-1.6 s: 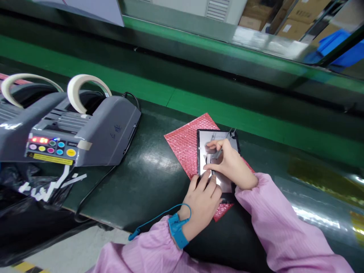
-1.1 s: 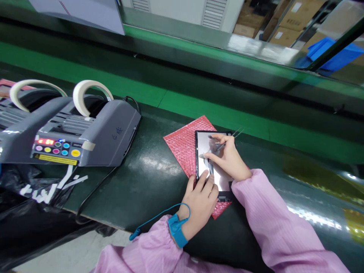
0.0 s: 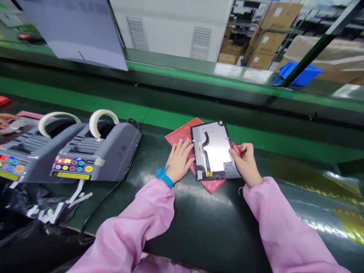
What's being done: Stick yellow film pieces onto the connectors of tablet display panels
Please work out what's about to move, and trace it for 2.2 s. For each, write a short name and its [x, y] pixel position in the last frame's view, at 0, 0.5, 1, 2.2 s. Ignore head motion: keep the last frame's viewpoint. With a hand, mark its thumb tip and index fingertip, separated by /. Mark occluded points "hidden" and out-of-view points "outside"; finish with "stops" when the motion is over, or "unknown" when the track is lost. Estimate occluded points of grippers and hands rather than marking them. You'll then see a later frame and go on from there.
black tweezers: [243, 152] [269, 142] [329, 203] [305, 205]
tablet display panel: [214, 151] [227, 116] stops
red bubble wrap bag: [196, 148] [221, 114] stops
left hand: [192, 158]/[192, 146] [186, 156]/[187, 148] [248, 202]/[258, 193] [262, 210]/[270, 191]
right hand: [231, 149]/[242, 151] [255, 137]/[267, 142] [328, 194]/[308, 190] [295, 197]/[295, 206]

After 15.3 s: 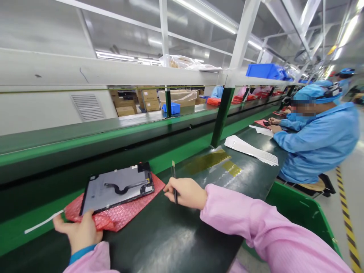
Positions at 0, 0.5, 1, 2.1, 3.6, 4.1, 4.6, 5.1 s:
black tweezers: [175, 190] [178, 206] [180, 204] [179, 199] [190, 235] stops
tablet display panel: [141, 212] [153, 226] [161, 232] [161, 221] [156, 229] stops
red bubble wrap bag: [141, 225] [151, 245] [158, 254] [164, 235] [158, 234] stops
white tape strip: hidden [93, 211] [101, 206] [80, 219] [133, 237] [133, 238] [136, 237] [138, 240]
small yellow film piece: [173, 163] hidden hidden hidden [168, 263] [170, 262] [168, 262] [163, 258]
right hand: [167, 195]/[170, 194] [169, 213]/[175, 205] [170, 215]/[179, 207] [168, 205]/[179, 199] [182, 246]/[185, 246] [183, 248]/[185, 248] [181, 248]/[185, 248] [179, 248]/[184, 249]

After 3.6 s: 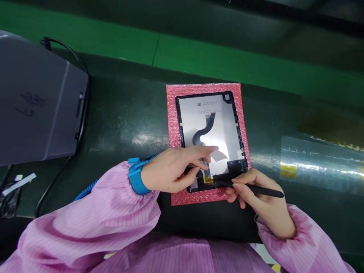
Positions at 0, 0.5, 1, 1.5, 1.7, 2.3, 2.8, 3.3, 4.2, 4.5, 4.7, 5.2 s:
black tweezers: [253, 189] [253, 189] [252, 189] [252, 189] [252, 189] [278, 168] [226, 137] [219, 136] [259, 107] [243, 121] [244, 115] [288, 34]
tablet display panel: [211, 139] [211, 139] [211, 139] [211, 139] [211, 139] [211, 139] [211, 139] [211, 139] [206, 148] [199, 153] [199, 158] [222, 84]
red bubble wrap bag: [207, 144] [207, 144] [207, 144] [207, 144] [207, 144] [207, 144] [207, 144] [207, 144] [207, 144] [201, 153] [200, 156] [218, 98]
white tape strip: [218, 155] [219, 156] [220, 156] [226, 167] [228, 172] [244, 184] [184, 150] [160, 163] hidden hidden hidden hidden
small yellow film piece: [208, 179] [209, 179] [208, 179] [210, 178] [211, 178] [202, 185] stops
left hand: [194, 168]/[223, 150] [194, 169]/[226, 147] [195, 168]/[226, 153] [196, 180]/[232, 164] [197, 179]/[235, 170] [195, 172]/[227, 173] [176, 135]/[191, 135] [183, 151]/[194, 155] [183, 153]/[188, 148] [175, 146]/[168, 145] [170, 144]/[164, 144] [169, 139]/[166, 139]
right hand: [233, 186]/[235, 187] [232, 186]/[233, 187] [231, 185]/[233, 188] [230, 185]/[234, 189] [229, 185]/[235, 189] [234, 185]/[258, 179] [203, 145]/[227, 145] [195, 144]/[218, 142] [231, 111]/[253, 108] [225, 126]/[244, 121] [225, 122]/[246, 114] [255, 47]/[282, 37]

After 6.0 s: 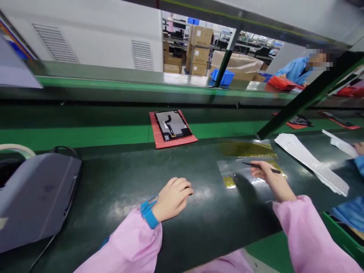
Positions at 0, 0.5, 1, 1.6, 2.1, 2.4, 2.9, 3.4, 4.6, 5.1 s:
black tweezers: [262, 167] [253, 182] [256, 182] [253, 183] [253, 181] [256, 179] [237, 178] [227, 182] [230, 180] hidden
small yellow film piece: [230, 182] [230, 182] [230, 182] [230, 182] [231, 181] [232, 180] [214, 175] [203, 182] [209, 180] hidden
left hand: [185, 196]/[192, 196] [223, 199]/[227, 187] [208, 180]/[214, 171] [171, 146]/[176, 133] [216, 187]/[223, 178] [216, 188]/[222, 179] [210, 184]/[208, 176] [205, 187]/[197, 186] [174, 190]/[173, 178] outside
right hand: [260, 162]/[252, 164] [244, 176]/[245, 183] [246, 174]/[245, 181] [242, 178]/[244, 183] [243, 175]/[244, 183] [249, 174]/[249, 182] [229, 171]/[228, 177] [219, 179]/[217, 182] [221, 174]/[219, 180] unknown

